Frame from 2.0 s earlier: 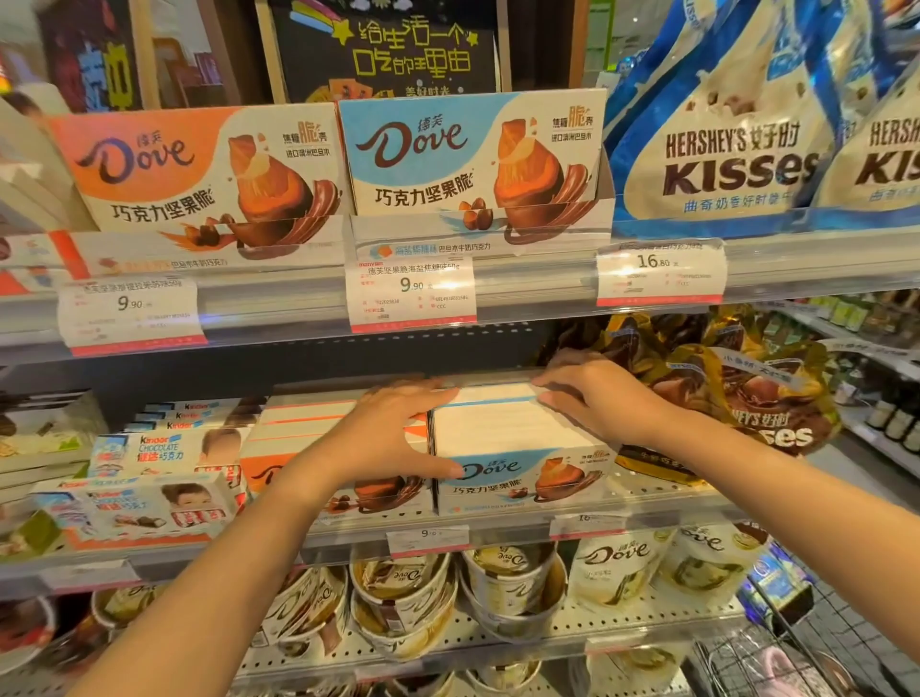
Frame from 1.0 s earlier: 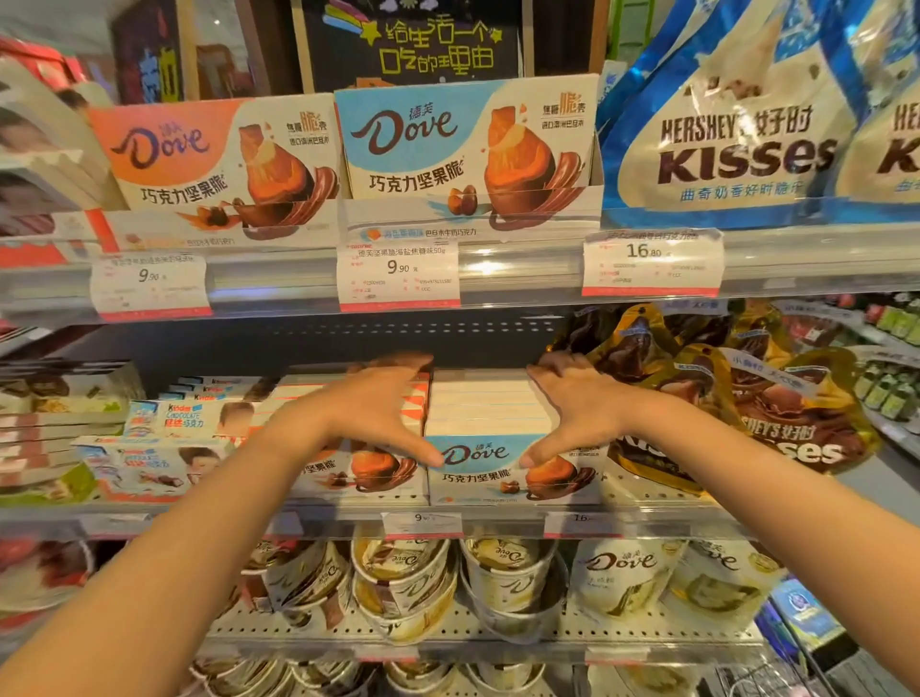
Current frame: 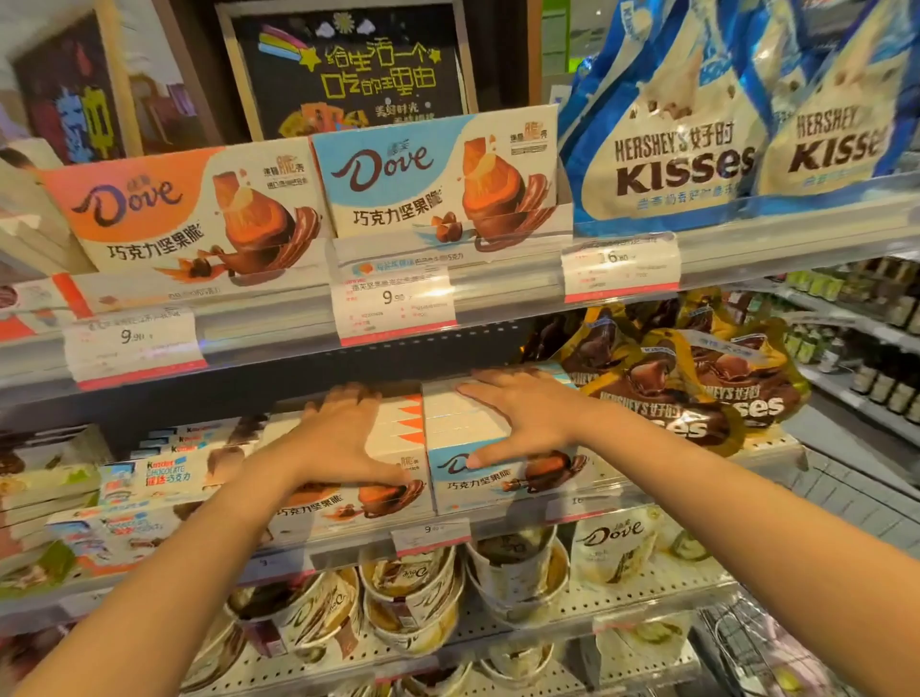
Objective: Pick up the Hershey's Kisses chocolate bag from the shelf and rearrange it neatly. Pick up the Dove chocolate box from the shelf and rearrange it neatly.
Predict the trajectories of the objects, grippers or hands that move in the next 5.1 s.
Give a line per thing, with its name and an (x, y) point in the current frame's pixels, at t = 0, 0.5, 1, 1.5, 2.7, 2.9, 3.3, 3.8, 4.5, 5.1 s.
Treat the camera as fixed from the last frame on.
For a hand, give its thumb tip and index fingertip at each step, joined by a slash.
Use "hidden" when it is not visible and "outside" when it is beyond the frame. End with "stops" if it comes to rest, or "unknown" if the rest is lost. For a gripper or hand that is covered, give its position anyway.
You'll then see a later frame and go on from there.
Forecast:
brown Hershey's Kisses bag: (661, 402) (692, 407) (678, 412) (664, 410) (658, 416) (676, 417) (669, 418) stops
brown Hershey's Kisses bag: (747, 381) (755, 377) (728, 385) (735, 388) (751, 391) stops
blue Dove chocolate box: (438, 184) (438, 184) (438, 184) (438, 184) (438, 184) (438, 184) (438, 184) (438, 184) (438, 184) (459, 189)
left hand: (420, 478)/(398, 399) (622, 397)/(595, 358) (664, 399)/(626, 390) (667, 400)/(632, 399) (696, 395)/(652, 368) (712, 395)/(662, 360) (789, 210)/(757, 183) (691, 193)/(710, 74) (653, 192)/(689, 46) (447, 190)/(393, 120)
right hand: (467, 458)/(456, 379) (757, 379)/(760, 373) (745, 381)/(747, 359) (737, 376)/(743, 380) (774, 366)/(765, 337) (849, 364)/(829, 334) outside (823, 162)/(872, 11) (846, 138)/outside (558, 121)/(540, 27)

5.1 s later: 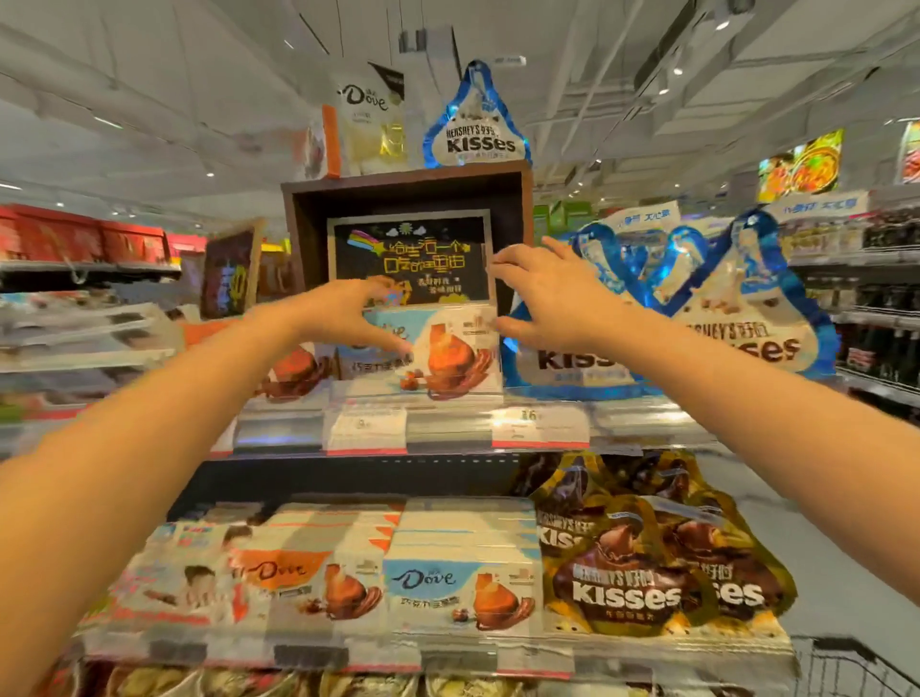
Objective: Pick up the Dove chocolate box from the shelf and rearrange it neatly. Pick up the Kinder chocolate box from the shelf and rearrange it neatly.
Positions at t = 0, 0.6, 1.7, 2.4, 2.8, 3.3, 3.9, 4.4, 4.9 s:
blue Dove chocolate box: (424, 352) (418, 352) (411, 355) (400, 351) stops
orange Dove chocolate box: (280, 366) (280, 366) (280, 366) (266, 355) (262, 359) (251, 359) (244, 361) (262, 362) (269, 371)
white Kinder chocolate box: hidden hidden hidden (85, 376) (85, 376) (85, 376) (85, 376) (85, 376) (66, 373)
left hand: (411, 354)/(395, 303) (376, 347)/(377, 335) (350, 310)/(373, 291) (247, 368)/(259, 347) (232, 362)/(255, 341) (230, 359)/(258, 344) (201, 338)/(253, 332) (232, 338)/(244, 343) (72, 377)/(132, 299)
right hand: (488, 317)/(485, 260) (440, 345)/(459, 311) (408, 327)/(432, 334) (281, 347)/(327, 321) (290, 337)/(329, 331) (264, 348)/(308, 340) (266, 337)/(300, 346) (275, 350)/(313, 342) (111, 358)/(139, 285)

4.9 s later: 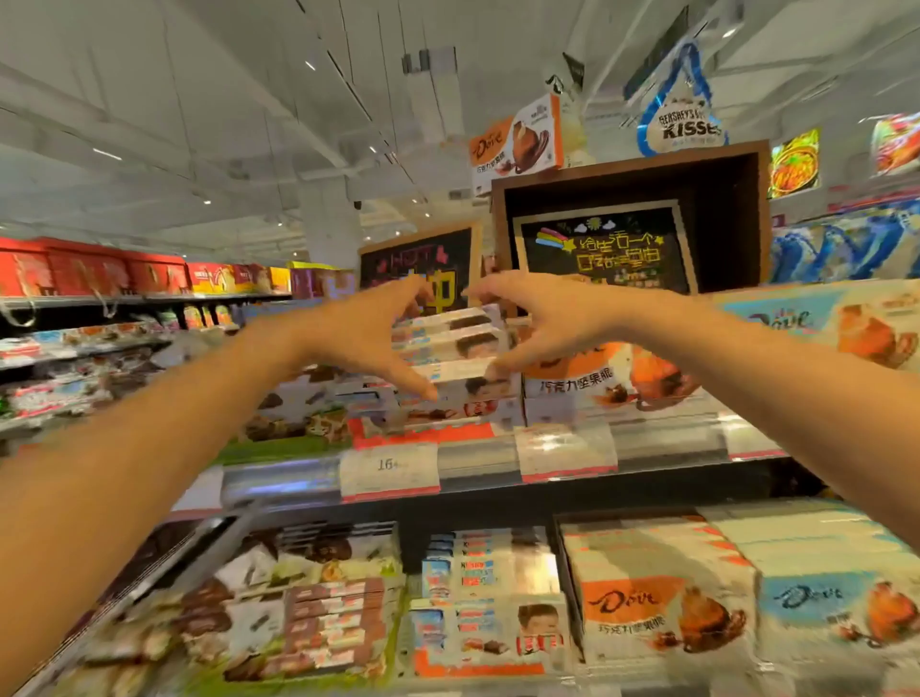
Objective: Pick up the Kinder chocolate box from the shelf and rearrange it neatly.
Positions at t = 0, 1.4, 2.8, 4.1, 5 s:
white Kinder chocolate box: (448, 322) (431, 328) (430, 339) (437, 332) (438, 339)
left hand: (438, 394)/(438, 303) (411, 389)/(425, 318) (397, 335)/(398, 342) (388, 330)/(408, 305) (394, 376)/(415, 350)
right hand: (479, 368)/(461, 286) (451, 320)/(442, 308) (453, 322)/(463, 326) (477, 308)/(459, 312) (464, 307)/(465, 318)

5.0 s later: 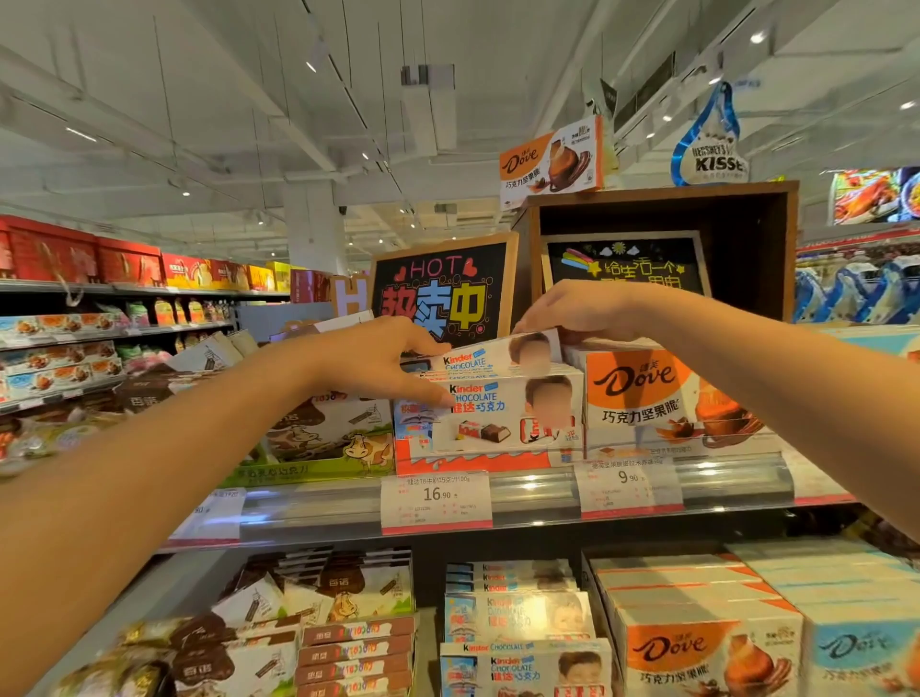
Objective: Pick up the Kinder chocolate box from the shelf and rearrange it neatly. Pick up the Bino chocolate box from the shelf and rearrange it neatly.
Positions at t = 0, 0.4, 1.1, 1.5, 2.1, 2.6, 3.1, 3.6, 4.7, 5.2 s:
Bino chocolate box with cow picture: (323, 329) (323, 329) (323, 329) (323, 329) (323, 329) (323, 329) (323, 329) (318, 347) (349, 340) (346, 350)
Bino chocolate box with cow picture: (333, 434) (333, 434) (333, 434) (333, 434) (333, 434) (333, 434) (333, 434) (333, 416) stops
left hand: (453, 396)/(468, 368) (461, 387)/(465, 375) (454, 335)/(476, 328) (487, 374)/(478, 387) (478, 408)/(465, 365) (457, 411)/(469, 361) (277, 459)/(282, 390) (259, 409)/(293, 367) (308, 377)/(313, 364) (306, 381)/(312, 375)
right hand: (516, 325)/(512, 337) (510, 325)/(513, 328) (539, 347)/(515, 332) (520, 350)/(539, 381) (533, 393)/(508, 353) (516, 406)/(488, 357) (338, 404)/(332, 356) (309, 399)/(320, 383) (357, 325)/(353, 327) (353, 343)/(352, 340)

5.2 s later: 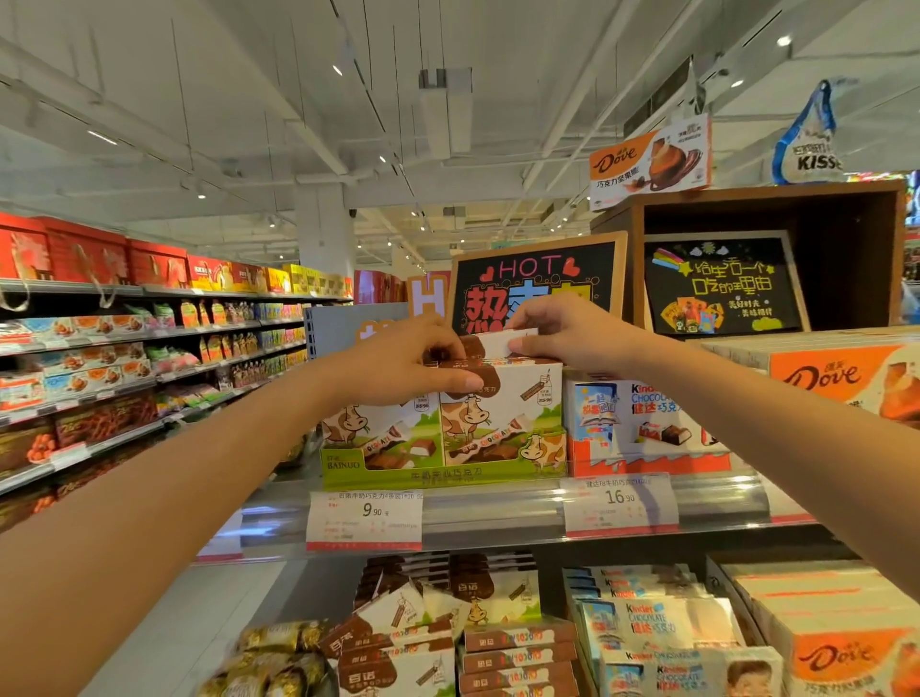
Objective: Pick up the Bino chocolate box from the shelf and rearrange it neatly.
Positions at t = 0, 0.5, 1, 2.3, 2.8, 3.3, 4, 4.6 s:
Bino chocolate box with cow picture: hidden hidden hidden hidden hidden hidden (475, 348) (495, 320)
left hand: (480, 381)/(470, 374) (490, 376)/(488, 349) (475, 411)/(479, 332) (386, 388)/(403, 367) (395, 400)/(397, 379) (441, 345)/(430, 372) (433, 306)/(441, 330) (454, 343)/(455, 342)
right hand: (507, 342)/(503, 339) (508, 346)/(498, 367) (492, 384)/(471, 348) (502, 325)/(513, 312) (476, 351)/(481, 362) (508, 321)/(497, 356) (493, 326)/(501, 343) (499, 295)/(491, 294)

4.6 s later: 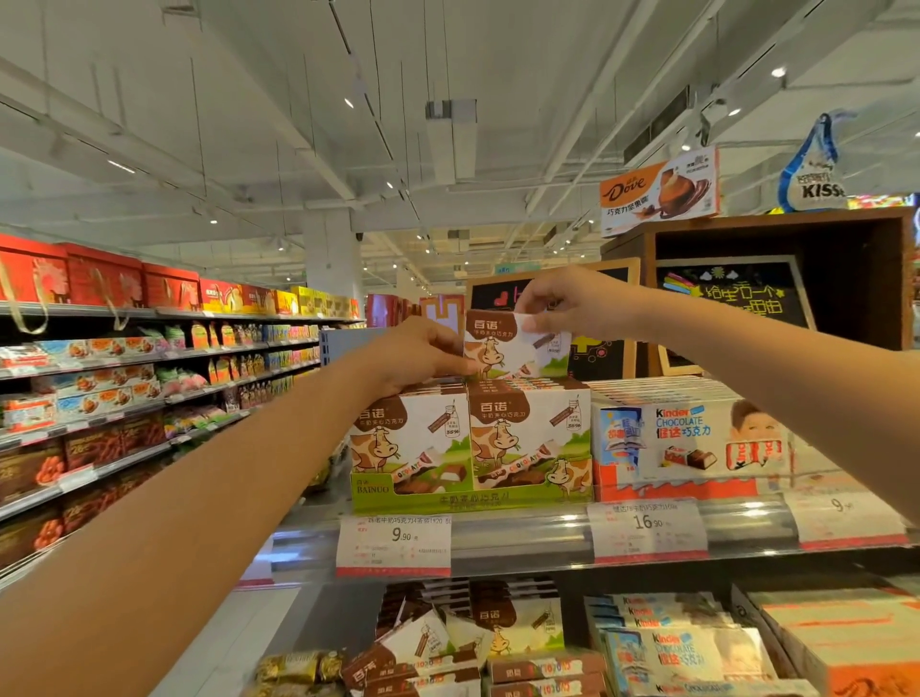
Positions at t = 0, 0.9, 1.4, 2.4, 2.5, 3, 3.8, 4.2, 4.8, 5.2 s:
Bino chocolate box with cow picture: (517, 345) (508, 374) hidden hidden hidden hidden hidden hidden hidden hidden
row of Bino chocolate boxes: (548, 674) (548, 674) (548, 674) outside outside outside outside stops
row of Bino chocolate boxes: (417, 668) (417, 668) (417, 668) outside outside outside outside outside stops
left hand: (477, 368)/(478, 367) (454, 452)/(470, 375) (469, 443)/(474, 384) outside/(434, 605) outside/(427, 592) outside/(413, 636) (461, 639)/(437, 581) (423, 607)/(417, 594) (399, 608)/(405, 605) (405, 596)/(416, 604)
right hand: (522, 322)/(512, 320) (512, 365)/(516, 386) (492, 385)/(482, 368) outside/(494, 631) outside/(489, 619) outside/(507, 608) outside/(492, 598) (524, 606)/(525, 582) (552, 617)/(531, 619) outside/(487, 622)

